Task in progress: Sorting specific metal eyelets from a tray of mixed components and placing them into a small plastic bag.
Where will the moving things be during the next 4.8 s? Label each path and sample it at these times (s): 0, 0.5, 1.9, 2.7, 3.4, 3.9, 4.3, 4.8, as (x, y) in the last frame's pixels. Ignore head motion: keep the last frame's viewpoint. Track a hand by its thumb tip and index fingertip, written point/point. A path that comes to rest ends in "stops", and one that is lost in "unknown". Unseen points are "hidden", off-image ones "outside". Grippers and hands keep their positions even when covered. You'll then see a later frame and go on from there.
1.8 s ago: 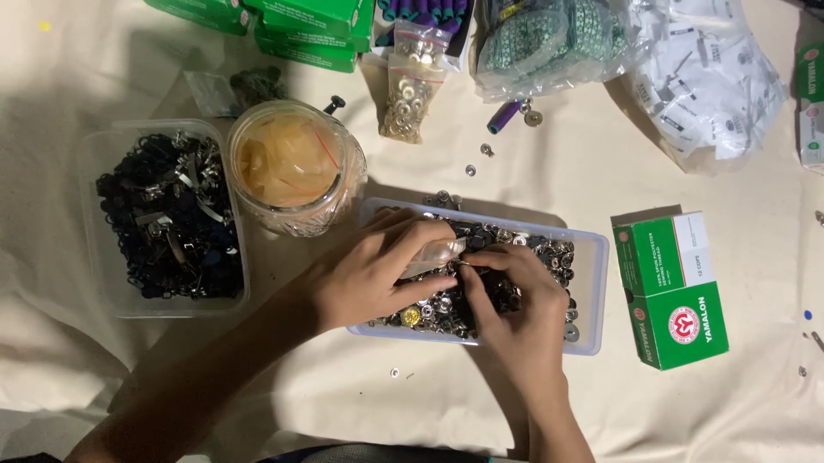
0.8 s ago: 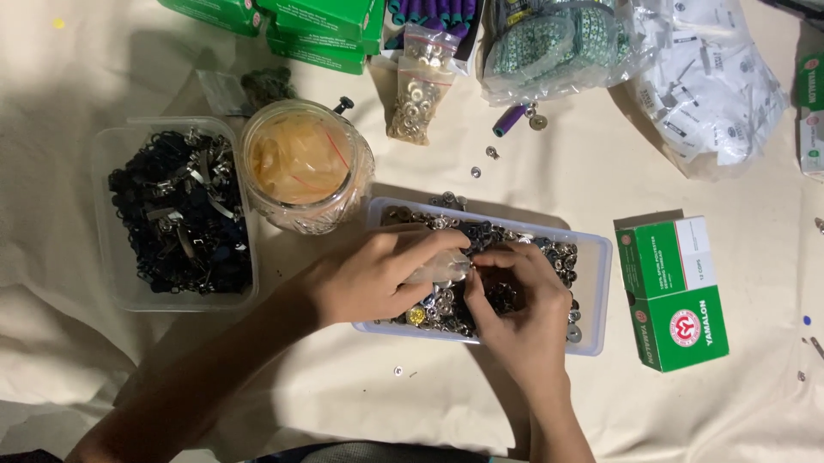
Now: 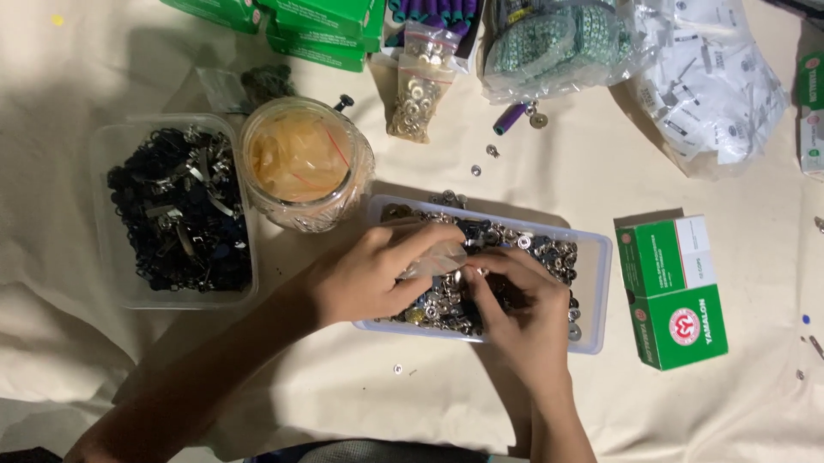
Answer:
small clear zip bag of eyelets: (436, 261) (426, 270) (430, 272) (428, 268) (438, 279) (438, 285) (434, 275) (440, 271)
small silver metal eyelet: (480, 270) (466, 273) (467, 274) (464, 274) (467, 280) (471, 292) hidden hidden
left hand: (426, 269)/(460, 240) (455, 274)/(466, 259) (457, 280)/(472, 257) (460, 287)/(460, 262) (452, 289)/(481, 253) (462, 297)/(480, 264) (454, 285)/(470, 256) (456, 287)/(472, 255)
right hand: (469, 271)/(463, 262) (476, 272)/(467, 259) (476, 280)/(476, 276) (466, 283)/(473, 277) (473, 286)/(482, 282) (471, 302)/(493, 303) (481, 315)/(472, 278) (510, 295)/(500, 280)

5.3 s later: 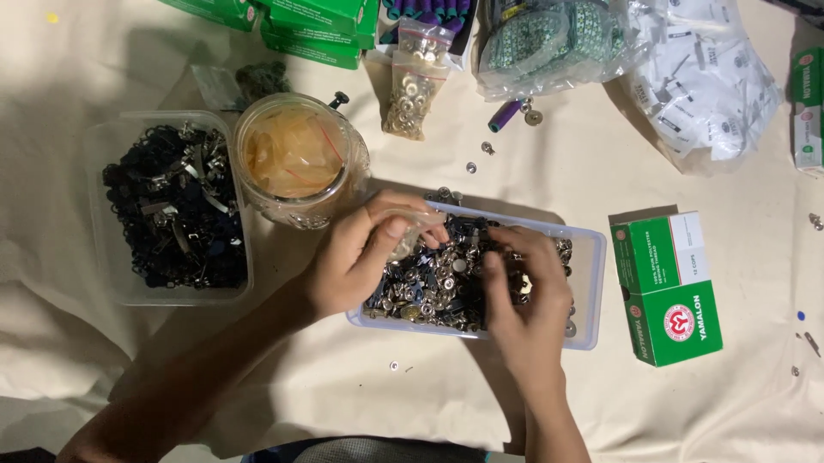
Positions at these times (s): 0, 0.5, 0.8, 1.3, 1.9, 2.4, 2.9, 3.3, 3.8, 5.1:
small clear zip bag of eyelets: (407, 231) (401, 233) (422, 240) (424, 235) (428, 250) (429, 247) (421, 248) (427, 248) (430, 258) (410, 241)
left hand: (401, 223)/(430, 214) (436, 259)/(414, 202) (435, 246)/(443, 212) (436, 240)/(452, 216) (439, 250)/(449, 224) (436, 250)/(440, 217) (432, 256)/(440, 233) (441, 259)/(441, 229) (445, 268)/(451, 242) (429, 252)/(430, 212)
right hand: (495, 254)/(491, 236) (448, 275)/(463, 246) (459, 269)/(458, 252) (476, 260)/(463, 245) (493, 268)/(478, 258) (509, 305)/(504, 285) (496, 296)/(493, 274) (458, 321)/(482, 261) (454, 298)/(466, 272) (477, 276)/(469, 270)

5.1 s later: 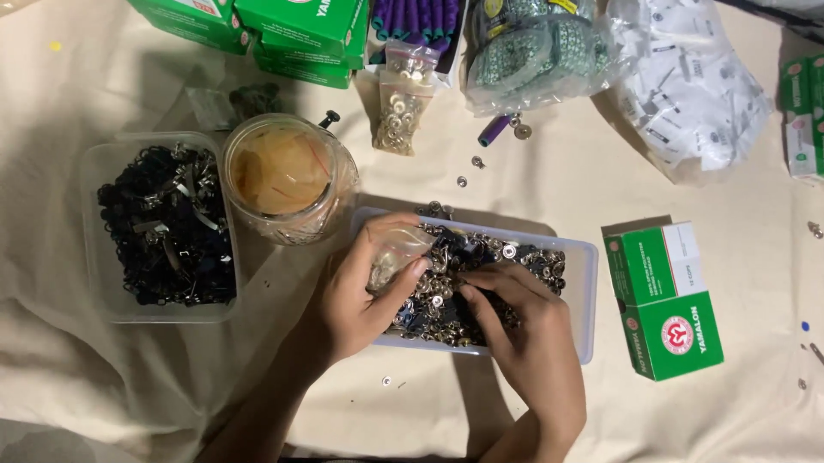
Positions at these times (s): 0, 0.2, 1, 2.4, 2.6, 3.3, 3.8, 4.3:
small clear zip bag of eyelets: (398, 255) (410, 250) (401, 227) (407, 231) (401, 228) (404, 234) (412, 252) (417, 267)
left hand: (417, 266)/(418, 226) (424, 260)/(431, 240) (399, 234)/(415, 215) (406, 239)/(427, 209) (394, 232)/(419, 204) (413, 243)/(431, 207) (437, 275)/(434, 215) (451, 301)/(452, 234)
right hand: (466, 290)/(459, 283) (478, 289)/(472, 285) (412, 324)/(400, 298) (465, 333)/(486, 303) (450, 313)/(469, 284) (455, 294)/(454, 289) (434, 304)/(428, 292) (475, 297)/(462, 280)

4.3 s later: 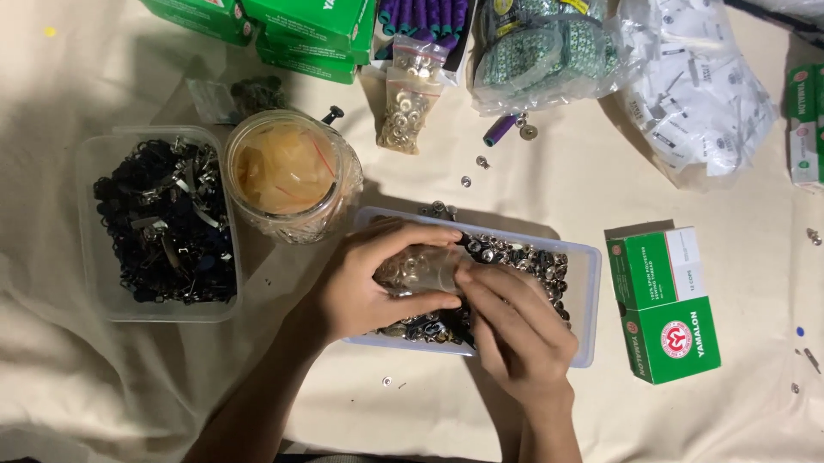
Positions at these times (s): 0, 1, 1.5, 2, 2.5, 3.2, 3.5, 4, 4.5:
small silver metal eyelet: hidden (462, 274) (453, 281) (445, 289) (446, 288) (446, 288) stops
left hand: (454, 304)/(456, 238) (442, 301)/(457, 231) (445, 295)/(453, 243) (447, 304)/(457, 249) (451, 309)/(460, 254) (454, 303)/(467, 251) (447, 305)/(458, 259) stops
right hand: (478, 302)/(465, 284) (472, 278)/(462, 275) (457, 291)/(452, 276) (447, 297)/(442, 280) (451, 294)/(440, 280) (447, 295)/(437, 273) (453, 294)/(438, 275) (455, 292)/(441, 277) (454, 291)/(451, 265)

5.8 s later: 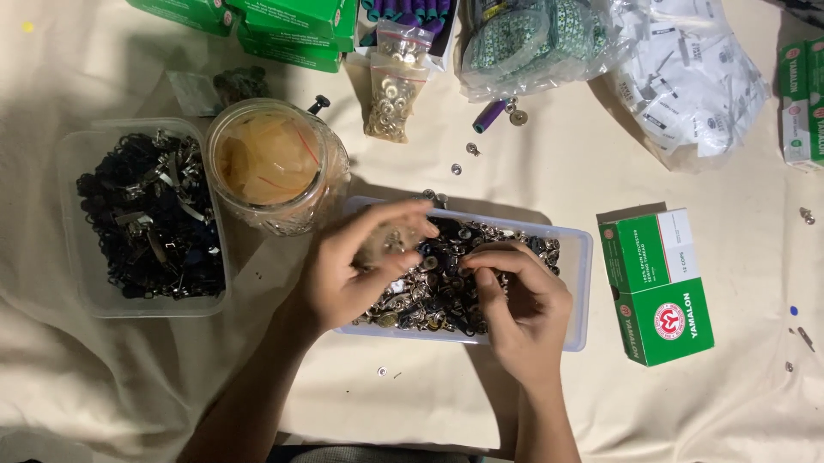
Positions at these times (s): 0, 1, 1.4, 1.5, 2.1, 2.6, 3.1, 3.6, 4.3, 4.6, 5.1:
small clear zip bag of eyelets: (390, 243) (388, 227) (391, 225) (391, 223) (413, 236) (411, 249) (411, 255) (405, 252) (392, 252) (399, 258) (415, 277)
left hand: (416, 255)/(426, 211) (391, 232)/(410, 204) (395, 235)/(413, 206) (394, 232)/(409, 207) (422, 247)/(433, 213) (443, 271)/(442, 219) (433, 266)/(443, 228) (426, 256)/(442, 220) (412, 258)/(431, 219) (417, 267)/(440, 225) (427, 289)/(462, 244)
right hand: (483, 268)/(465, 266) (482, 272)/(478, 251) (479, 270)/(462, 263) (479, 260)/(472, 246) (509, 281)/(495, 267) (470, 285)/(442, 247) (452, 278)/(440, 245) (451, 286)/(443, 243) (446, 288)/(444, 246) (446, 284)/(444, 246) (443, 281)/(441, 247)

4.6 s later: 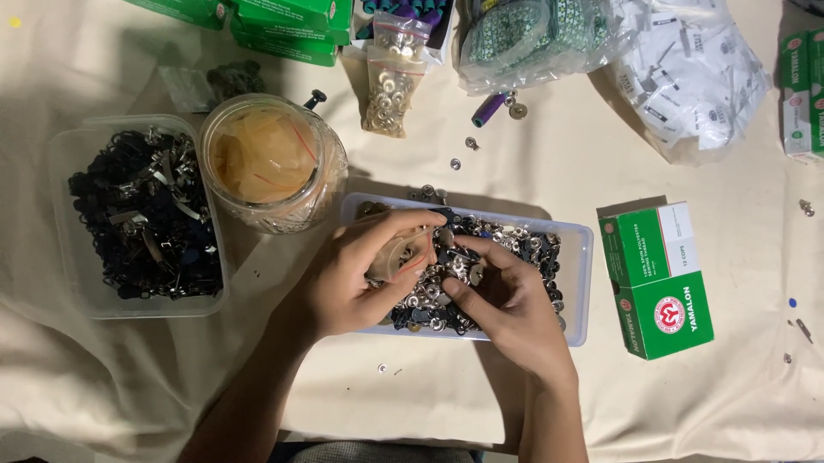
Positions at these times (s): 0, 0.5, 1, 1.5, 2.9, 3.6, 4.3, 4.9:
small clear zip bag of eyelets: (400, 256) (417, 274) (412, 272) (414, 272) (401, 272) (397, 275) (393, 265) (394, 266)
left hand: (419, 264)/(441, 222) (429, 287)/(464, 240) (438, 279)/(452, 241) (437, 278)/(448, 243) (436, 283)/(446, 254) (431, 283)/(438, 259) (423, 267)/(419, 251) (428, 266)/(421, 249)
right hand: (448, 281)/(445, 243) (444, 278)/(442, 243) (448, 280)/(446, 244) (458, 273)/(457, 240) (446, 276)/(459, 255) (444, 282)/(454, 269) (445, 315)/(441, 307) (451, 287)/(448, 286)

